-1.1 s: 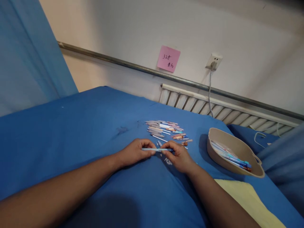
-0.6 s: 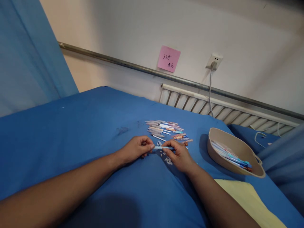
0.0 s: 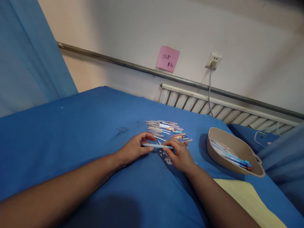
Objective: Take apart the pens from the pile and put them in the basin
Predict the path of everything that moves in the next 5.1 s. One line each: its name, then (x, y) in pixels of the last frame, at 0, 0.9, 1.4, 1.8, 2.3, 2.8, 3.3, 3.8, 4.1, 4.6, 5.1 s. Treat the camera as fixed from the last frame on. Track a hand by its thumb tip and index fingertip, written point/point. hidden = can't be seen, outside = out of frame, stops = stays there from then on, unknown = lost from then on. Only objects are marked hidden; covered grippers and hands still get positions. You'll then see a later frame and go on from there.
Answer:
light blue pen: (158, 146) (159, 149) (160, 150) (157, 150) (157, 140) (155, 142) (155, 138) (155, 133) (154, 135) (158, 137) (164, 141)
teal pen topper: hidden (196, 162) (196, 162) (196, 162) (196, 162) (185, 157) (171, 150) stops
small reddish-brown pen topper: (185, 142) (185, 142) (185, 142) (185, 142) (185, 142) (185, 142) (185, 142) (185, 142) (184, 141) (183, 142) (181, 135)
left hand: (156, 148)/(154, 141) (156, 150)/(156, 148) (158, 153)/(158, 154) (158, 154)/(156, 153) (157, 144)/(157, 146) (156, 146)/(156, 145) (161, 135)/(160, 136) (157, 130)/(159, 133) (157, 130)/(159, 134) (162, 136)/(161, 140) (166, 144)/(163, 146)
right hand: (164, 149)/(162, 148) (163, 151)/(162, 149) (160, 153)/(160, 151) (160, 156)/(159, 153) (179, 139)/(178, 139) (187, 164)/(186, 158) (172, 154)/(173, 150) (192, 130)/(191, 136) (189, 136)/(189, 138) (184, 144)/(184, 143) (183, 136)/(181, 136)

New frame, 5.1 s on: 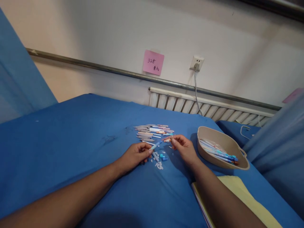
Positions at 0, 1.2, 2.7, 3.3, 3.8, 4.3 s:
small reddish-brown pen topper: (170, 139) (168, 142) (166, 147) stops
right hand: (172, 140)/(171, 140) (171, 143)/(167, 141) (168, 145)/(167, 146) (170, 145)/(166, 142) (171, 144)/(167, 147) (170, 143)/(167, 147)

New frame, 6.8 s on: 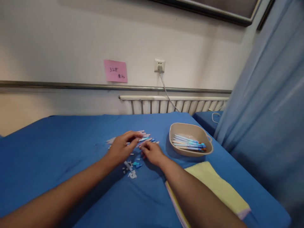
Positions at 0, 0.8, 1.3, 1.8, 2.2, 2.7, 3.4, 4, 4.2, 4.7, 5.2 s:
translucent grey-blue pen barrel: (128, 166) (128, 166) (129, 169) (131, 168) (133, 163) (128, 167) (118, 166) (116, 163) (119, 166) (117, 164) (118, 167)
white pen refill: (110, 164) (110, 164) (110, 164) (109, 169) (108, 171) (109, 171) (110, 171) (110, 166) (108, 169) (123, 156) (118, 159)
left hand: (140, 140)/(143, 138) (111, 163)/(117, 161) (114, 166)/(121, 159) (113, 167)/(115, 167) (113, 167)/(115, 167) (120, 176)/(125, 166) (113, 169)/(116, 167) (115, 168)/(120, 165) (118, 170)/(122, 168) (117, 167)/(122, 165) (118, 170)/(123, 167)
right hand: (141, 146)/(140, 147) (133, 168)/(128, 165) (133, 173)/(130, 174) (137, 169)/(134, 168) (137, 162)/(135, 161) (133, 168)/(131, 166) (133, 166)/(130, 162) (130, 162)/(132, 157) (127, 164)/(130, 164) (142, 148)/(143, 150) (136, 152)/(137, 154)

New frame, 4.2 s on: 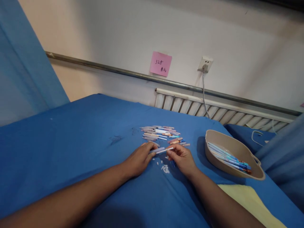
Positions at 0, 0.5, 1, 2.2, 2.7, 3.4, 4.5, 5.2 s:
translucent grey-blue pen barrel: (157, 150) (156, 148) (157, 150) (156, 154) (152, 146) (151, 143) stops
white pen refill: (165, 151) (175, 143) (174, 145) (164, 153) (166, 145) (178, 136) (178, 137) (185, 131)
left hand: (156, 153)/(158, 153) (156, 150)/(159, 150) (156, 153)/(159, 152) (157, 157)/(160, 154) (153, 148)/(156, 147) (152, 141)/(155, 138) (150, 148)/(154, 145) (147, 140)/(146, 137)
right hand: (166, 151)/(166, 152) (183, 140)/(181, 143) (178, 143)/(175, 145) (168, 150)/(169, 156) (174, 143)/(174, 148) (185, 137)/(183, 143) (186, 138)/(183, 145) (192, 131)/(187, 134)

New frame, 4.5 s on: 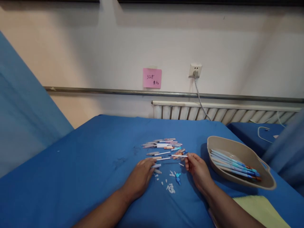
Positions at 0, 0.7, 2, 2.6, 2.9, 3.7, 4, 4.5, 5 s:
white pen refill: (180, 156) (184, 146) (180, 151) (179, 151) (179, 151) (170, 161) (171, 165) (174, 166) (179, 161)
translucent grey-blue pen barrel: hidden hidden (146, 150) (146, 147) (152, 147) (148, 160) (151, 166) (154, 169) (153, 167)
left hand: (154, 169)/(158, 164) (151, 161)/(149, 157) (143, 153)/(144, 153) (146, 151)/(148, 148) (152, 149)/(152, 150) (160, 161)/(159, 160) (162, 166)/(160, 168) (164, 169)/(163, 171) (164, 168)/(163, 168)
right hand: (188, 154)/(187, 160) (194, 144)/(190, 146) (188, 146)/(186, 152) (188, 146)/(185, 152) (188, 146)/(185, 152) (180, 153)/(178, 159) (180, 156)/(179, 161) (176, 162)/(176, 164) (185, 157)/(184, 161)

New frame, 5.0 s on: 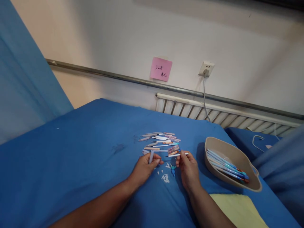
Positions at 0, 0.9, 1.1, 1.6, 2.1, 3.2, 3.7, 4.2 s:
white pen refill: (177, 155) (172, 158) (172, 159) (174, 158) (180, 156) (172, 161) (168, 160) (168, 160)
translucent grey-blue pen barrel: (151, 157) (152, 158) (152, 158) (153, 158) (158, 156) (160, 167) stops
left hand: (161, 159)/(160, 159) (162, 159)/(161, 160) (162, 159)/(161, 160) (163, 158)/(163, 157) (162, 157)/(163, 162) (166, 167)/(168, 172) (165, 164)/(164, 174) (166, 164)/(166, 172)
right hand: (183, 152)/(181, 155) (175, 155)/(173, 158) (172, 156)/(171, 160) (173, 155)/(171, 158) (180, 152)/(178, 155) (168, 160)/(168, 162) (172, 158)/(172, 157) (173, 156)/(172, 159)

